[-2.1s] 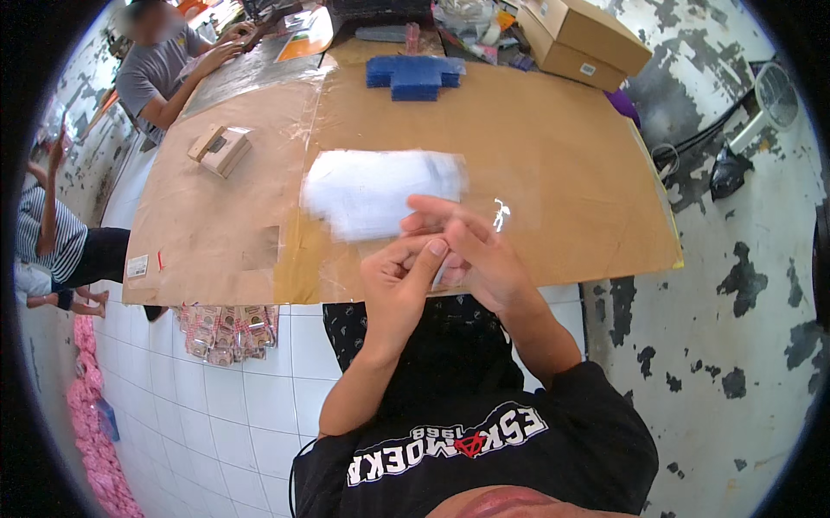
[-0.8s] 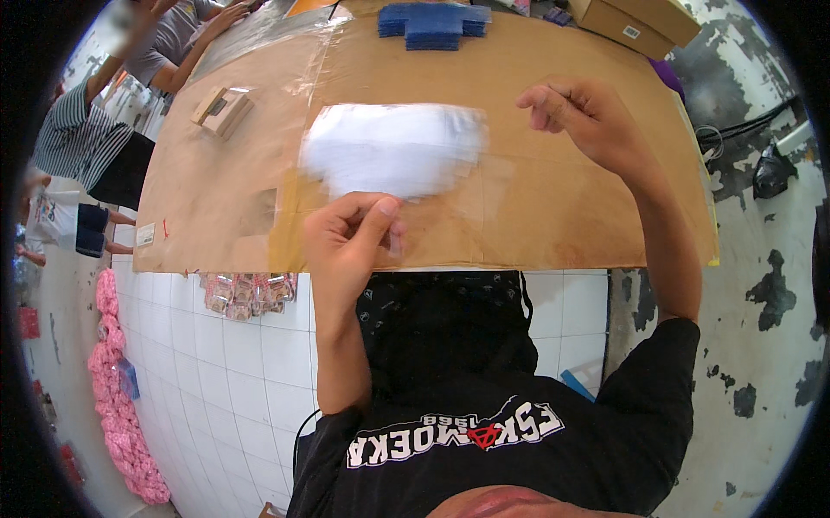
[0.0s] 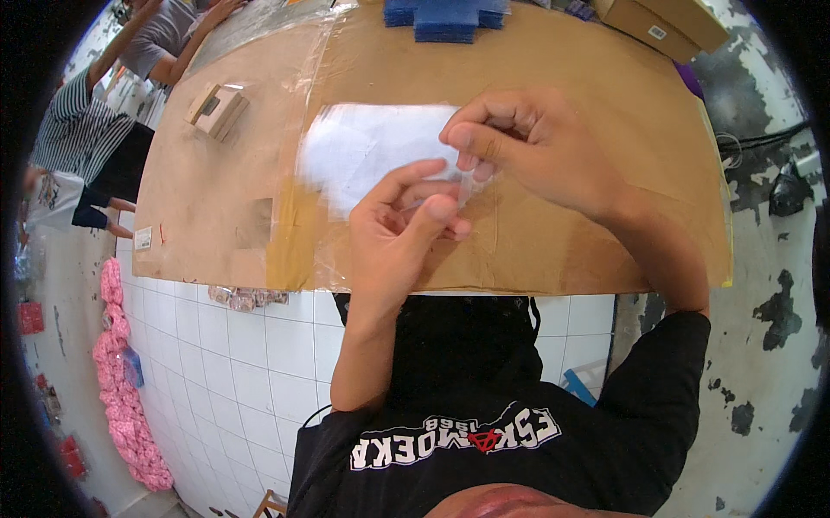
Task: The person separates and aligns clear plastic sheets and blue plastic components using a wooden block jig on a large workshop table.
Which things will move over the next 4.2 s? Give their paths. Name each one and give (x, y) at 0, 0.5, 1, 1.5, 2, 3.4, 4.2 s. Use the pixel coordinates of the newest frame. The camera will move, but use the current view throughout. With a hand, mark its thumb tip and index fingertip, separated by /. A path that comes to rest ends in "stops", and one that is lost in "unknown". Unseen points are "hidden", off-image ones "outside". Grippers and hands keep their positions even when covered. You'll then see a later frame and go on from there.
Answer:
stack of clear plastic sheets: (386, 153) (386, 153) (386, 153) (377, 164) (379, 161) (410, 57) (433, 81)
single clear plastic sheet: (469, 192) (446, 181) (433, 178) hidden hidden hidden hidden
left hand: (438, 187)/(445, 176) (428, 206)/(432, 214) (400, 246)/(394, 240) (408, 237)/(398, 229) (410, 234)/(399, 227) (379, 102)/(353, 59) (377, 105)/(394, 53)
right hand: (460, 137)/(451, 144) (460, 115)/(455, 128) (438, 111)/(443, 119) (407, 143)/(400, 108) (399, 153)/(403, 112) (481, 38)/(469, 14) (508, 91)/(506, 12)

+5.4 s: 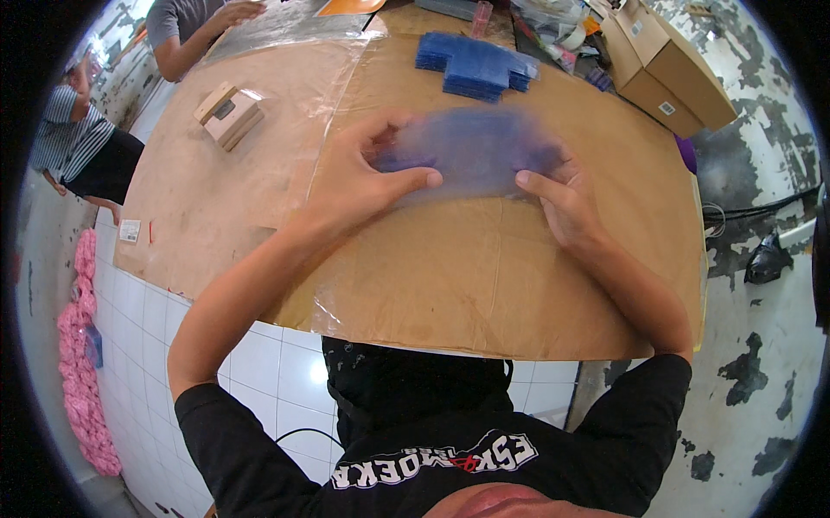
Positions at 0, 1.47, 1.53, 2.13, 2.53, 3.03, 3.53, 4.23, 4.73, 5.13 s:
stack of clear plastic sheets: (467, 153) (450, 137) (454, 138) (455, 140) (452, 145) (441, 141) (445, 138) (433, 134) (428, 143) (426, 110)
left hand: (435, 179)/(426, 129) (395, 165)/(381, 116) (392, 165)/(378, 115) (395, 171)/(383, 122) (394, 170)/(386, 120) (393, 165)/(376, 97) (391, 159)/(367, 88) (389, 161)/(371, 90) (390, 158)/(376, 90) (306, 103)/(293, 50)
right hand: (519, 176)/(526, 138) (516, 175)/(529, 128) (518, 176)/(532, 122) (541, 177)/(570, 113) (533, 177)/(562, 113) (508, 156)/(518, 119) (508, 169)/(512, 134) (468, 141)/(441, 61) (470, 130)/(441, 93) (485, 117)/(480, 84)

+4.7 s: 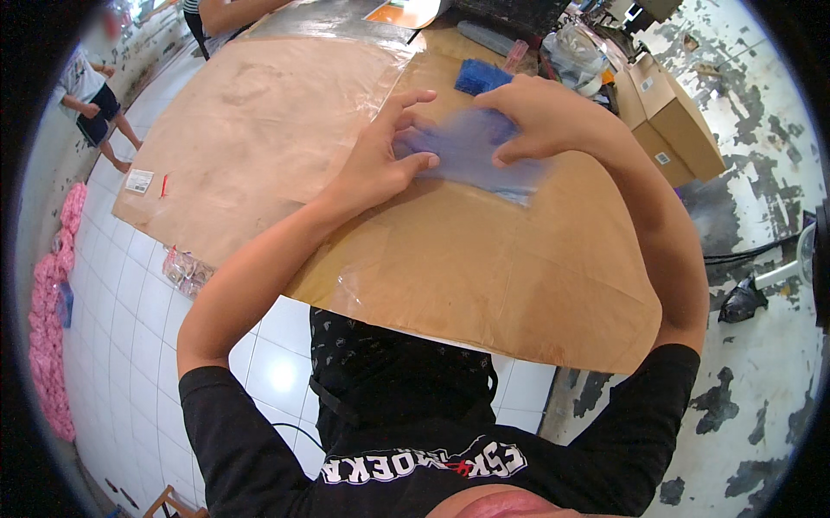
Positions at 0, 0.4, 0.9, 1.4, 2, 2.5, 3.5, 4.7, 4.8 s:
stack of clear plastic sheets: (472, 153) (484, 123) (498, 137) (411, 207) (398, 252) (385, 250) stops
left hand: (433, 160)/(434, 98) (390, 90)/(380, 41) (479, 193)/(475, 153) (382, 219)/(398, 181) (374, 230)/(383, 191) (393, 148)/(402, 101) (391, 154)/(377, 133) (392, 116)/(397, 119) (390, 147)/(398, 139)
right hand: (504, 149)/(486, 113) (529, 139)/(524, 113) (530, 142)/(510, 128) (560, 177)/(508, 171) (535, 235)/(529, 223) (482, 193)/(475, 146) (485, 191)/(488, 156) (449, 168)/(451, 161) (448, 146)/(448, 147)

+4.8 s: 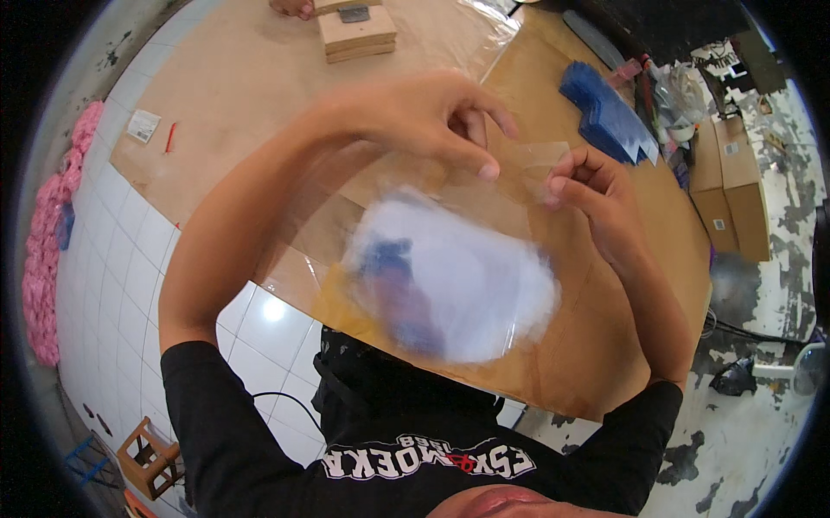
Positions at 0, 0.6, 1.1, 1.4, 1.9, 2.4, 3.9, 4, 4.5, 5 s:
single clear plastic sheet: (499, 184) (378, 37) (370, 59) (365, 48) (364, 43) (363, 42) (362, 43) (362, 43) (372, 36) (372, 36)
left hand: (491, 159)/(497, 146) outside/(324, 27) (320, 32)/(309, 53) (321, 15)/(312, 36) (318, 15)/(312, 32) (317, 18)/(312, 31) (312, 19)/(314, 32) (311, 20)/(314, 32) (297, 17)/(297, 31) (222, 30)/(206, 30)
right hand: (556, 178)/(553, 175) outside/(428, 2) (407, 17)/(419, 27) (403, 10)/(413, 22) (402, 3)/(410, 19) (407, 11)/(415, 7) (408, 14)/(412, 8) (408, 14)/(412, 8) (413, 9)/(414, 7) outside

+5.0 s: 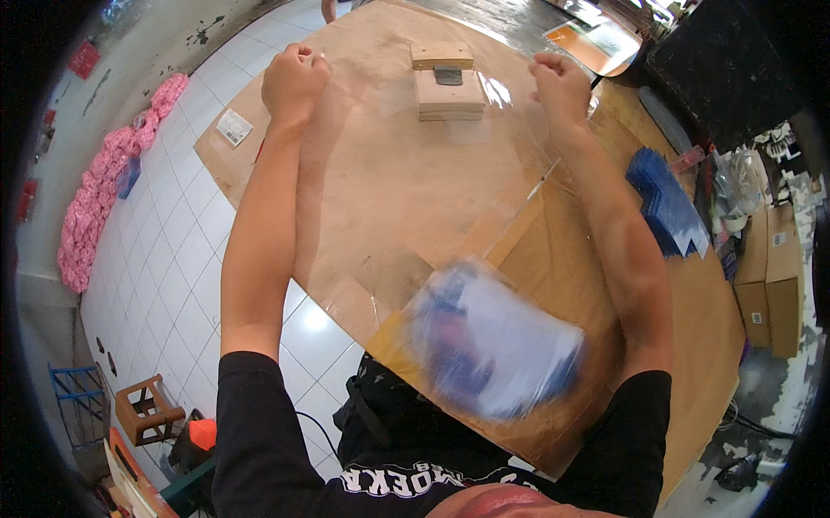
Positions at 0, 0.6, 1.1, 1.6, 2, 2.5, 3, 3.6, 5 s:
left hand: (322, 56)/(306, 51) (330, 60)/(315, 61) (326, 62)/(311, 67) (327, 60)/(311, 67) (331, 64)/(313, 69) (329, 63)/(311, 63) stops
right hand: (536, 63)/(537, 59) (479, 400)/(478, 382) outside (449, 517)/(449, 514) (614, 250)/(601, 233) (584, 280)/(586, 261) (443, 407)/(438, 381) (522, 363)/(549, 305) (523, 355)/(544, 313)

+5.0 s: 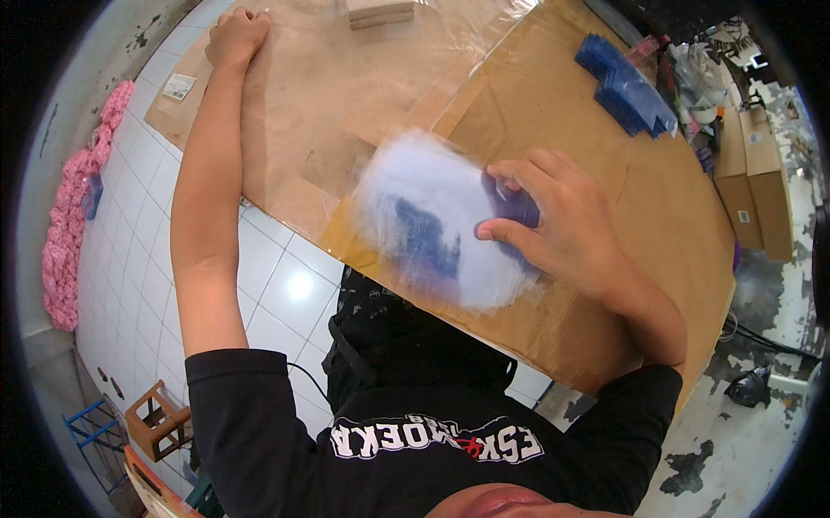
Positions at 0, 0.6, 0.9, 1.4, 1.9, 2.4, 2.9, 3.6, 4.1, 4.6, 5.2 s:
single clear plastic sheet: hidden (482, 204) (478, 211) (485, 228) (516, 132) (510, 127) (501, 124) (524, 130) (530, 97) (540, 107) (539, 108)
left hand: (265, 10)/(249, 15) (259, 15)/(245, 16) (262, 13)/(247, 14) (260, 14)/(245, 17) (261, 14)/(247, 22) (266, 16)/(249, 25) (262, 17)/(244, 23) (531, 67)/(525, 79) (504, 40)/(506, 54) (501, 57)/(502, 56) (505, 60)/(505, 57)
right hand: (490, 231)/(503, 180) (489, 232)/(495, 178) (490, 229)/(509, 198) (521, 192)/(524, 188) (555, 108)/(546, 110) (551, 107)/(543, 109) (548, 107)/(539, 110) (555, 112)/(544, 118) (602, 100)/(568, 111) (597, 96)/(588, 97) (587, 102)/(579, 99)

